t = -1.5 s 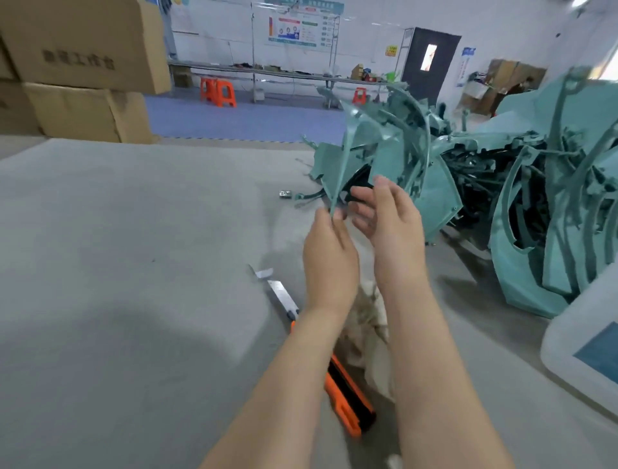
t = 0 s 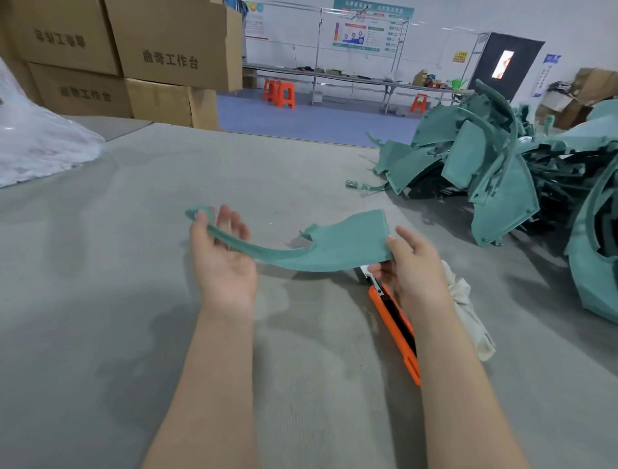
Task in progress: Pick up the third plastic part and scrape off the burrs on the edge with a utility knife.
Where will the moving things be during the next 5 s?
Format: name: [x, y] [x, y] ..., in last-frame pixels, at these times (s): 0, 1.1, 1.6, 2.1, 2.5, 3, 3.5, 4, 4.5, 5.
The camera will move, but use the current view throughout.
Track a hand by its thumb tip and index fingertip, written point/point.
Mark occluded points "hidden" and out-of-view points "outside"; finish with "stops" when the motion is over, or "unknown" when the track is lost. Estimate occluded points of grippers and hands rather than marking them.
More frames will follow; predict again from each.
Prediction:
curved teal plastic part: [323, 251] [249, 189] [277, 200] [327, 222] [315, 223] [313, 225] [307, 225] [305, 227] [306, 226] [301, 225]
orange and black utility knife: [391, 314] hidden [387, 286] [394, 268] [386, 270] [370, 281] [340, 277] [357, 272] [351, 279] [331, 280]
left hand: [213, 214]/[220, 208] [284, 220]/[276, 217] [271, 212]/[275, 219] [306, 239]/[310, 237] [282, 234]/[286, 232] [274, 241]/[275, 247] [273, 241]/[273, 246] [273, 239]/[275, 246] [273, 241]/[275, 246] [275, 239]/[277, 241]
right hand: [389, 239]/[395, 227] [336, 248]/[345, 264] [371, 253]/[383, 276] [397, 229]/[389, 243] [382, 238]/[394, 228] [361, 250]/[364, 237] [323, 243]/[316, 225] [341, 237]/[341, 225] [336, 238]/[327, 245] [313, 239]/[303, 240]

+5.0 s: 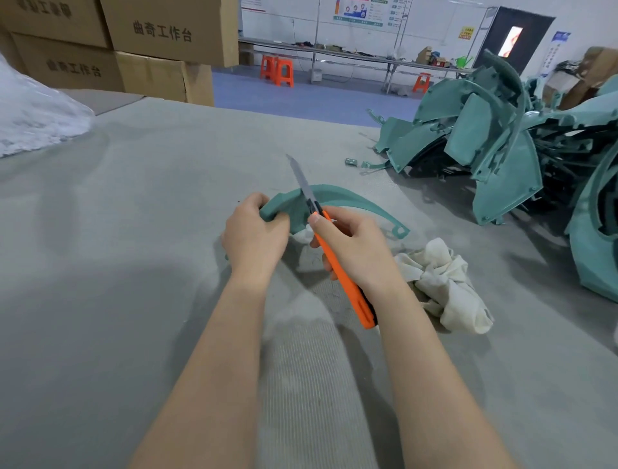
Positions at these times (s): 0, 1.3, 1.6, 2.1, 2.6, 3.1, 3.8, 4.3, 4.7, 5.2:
orange and black utility knife: [334, 251] [338, 250] [357, 245] [359, 253] [355, 253] [359, 254] [358, 255] [372, 252] [358, 259] [338, 257]
right hand: [314, 213]/[303, 214] [316, 216]/[309, 227] [338, 203]/[336, 211] [339, 215]/[334, 227] [334, 214]/[328, 223] [336, 217]/[331, 223] [338, 216]/[329, 225] [353, 208]/[347, 223] [344, 210]/[337, 226] [320, 210]/[309, 222]

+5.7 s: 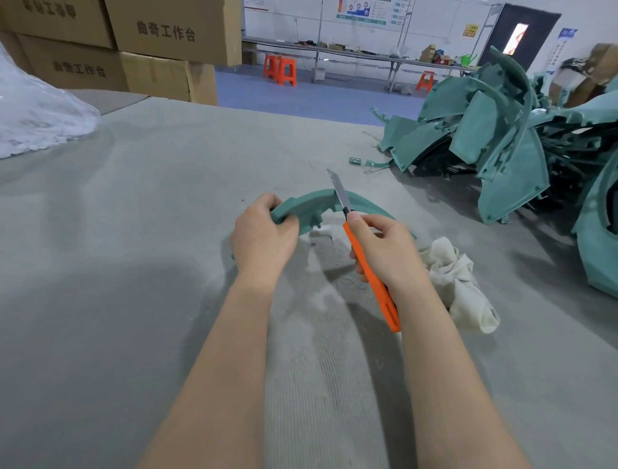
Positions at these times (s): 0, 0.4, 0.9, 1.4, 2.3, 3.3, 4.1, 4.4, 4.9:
curved teal plastic part: [313, 204] [312, 204] [312, 203] [311, 203] [309, 203] [313, 203] [315, 192] [308, 200] [281, 183]
orange and black utility knife: [366, 258] [358, 256] [365, 258] [359, 256] [357, 257] [379, 254] [393, 235] [386, 235] [362, 236]
left hand: [280, 219]/[284, 220] [281, 219]/[282, 222] [280, 219]/[281, 221] [280, 218]/[283, 220] [279, 219]/[280, 222] [282, 216]/[287, 218] [276, 204]/[256, 183] [298, 197]/[301, 200] [277, 186]/[274, 182]
right hand: [353, 208]/[345, 222] [343, 207]/[336, 218] [350, 210]/[343, 219] [340, 211]/[328, 218] [339, 210]/[331, 216] [366, 197]/[360, 212] [378, 195]/[380, 200] [367, 198]/[374, 194] [333, 209]/[342, 227]

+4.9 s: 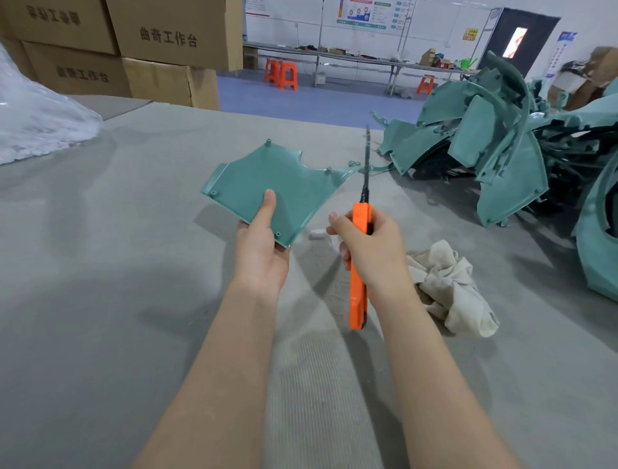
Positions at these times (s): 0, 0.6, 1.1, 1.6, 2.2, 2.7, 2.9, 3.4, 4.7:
curved teal plastic part: [280, 188] [288, 191] [293, 191] [292, 192] [285, 193] [285, 193] [284, 192] [282, 192] [277, 192]
orange and black utility knife: [361, 240] [380, 241] [370, 238] [358, 235] [342, 237] [352, 237] [347, 239] [354, 236] [347, 239]
right hand: [332, 213]/[341, 231] [369, 192]/[367, 230] [352, 201]/[362, 233] [335, 207]/[343, 231] [312, 215]/[321, 233] [323, 211]/[330, 225] [318, 215]/[324, 226] [327, 210]/[332, 226] [318, 215]/[325, 232]

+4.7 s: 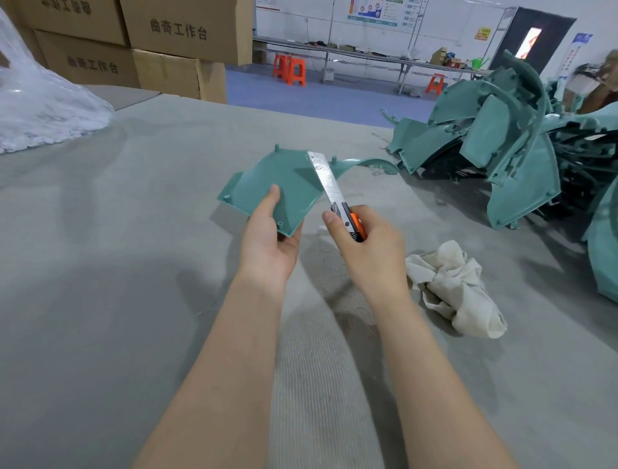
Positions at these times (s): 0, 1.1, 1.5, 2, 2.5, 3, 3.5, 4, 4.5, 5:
curved teal plastic part: [288, 186] [285, 180] [296, 175] [303, 178] [301, 176] [293, 174] [298, 174] stops
orange and black utility knife: [356, 235] [364, 226] [362, 236] [361, 238] [362, 239] [382, 238] [364, 238] [391, 238] [381, 231] [366, 234]
left hand: [283, 186]/[284, 184] [277, 186]/[279, 182] [289, 178]/[296, 171] [294, 182]/[298, 178] [293, 181]/[294, 176] [286, 179]/[286, 173] [291, 176]/[292, 173] [292, 177]/[292, 170] [292, 179]/[289, 176] [291, 180]/[290, 178]
right hand: [328, 210]/[334, 227] [338, 193]/[347, 217] [328, 198]/[326, 220] [332, 215]/[320, 221] [334, 207]/[329, 219] [358, 221]/[354, 228] [333, 207]/[334, 223] [367, 210]/[371, 226] [356, 200]/[376, 233] [340, 213]/[354, 234]

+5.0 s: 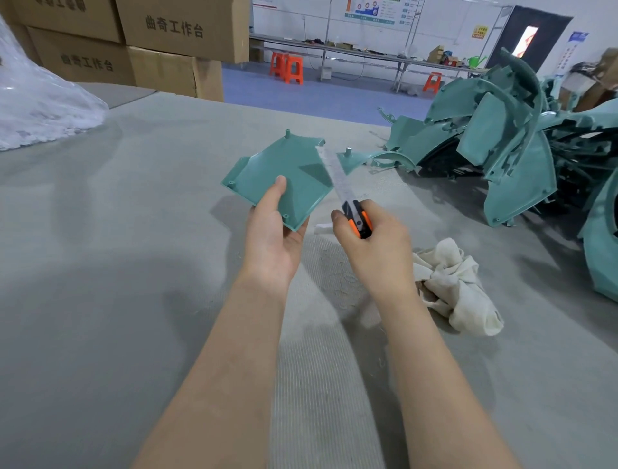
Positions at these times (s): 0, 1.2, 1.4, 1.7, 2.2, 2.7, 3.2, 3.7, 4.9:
curved teal plastic part: [295, 176] [316, 167] [317, 167] [306, 164] [315, 167] [305, 167] [314, 170] [283, 172] [296, 177]
orange and black utility knife: [363, 232] [387, 238] [387, 238] [392, 237] [387, 237] [391, 239] [383, 238] [380, 223] [362, 228]
left hand: [287, 178]/[286, 176] [311, 169]/[310, 162] [312, 171]/[311, 163] [298, 167]/[296, 160] [308, 171]/[308, 162] [299, 169]/[298, 163] [306, 172]/[306, 165] [275, 176]/[274, 173] [286, 181]/[287, 178]
right hand: [337, 211]/[351, 232] [363, 211]/[361, 221] [364, 211]/[364, 222] [371, 210]/[368, 218] [365, 209]/[362, 217] [370, 210]/[368, 219] [361, 213]/[360, 221] [367, 187]/[365, 223] [336, 196]/[341, 216]

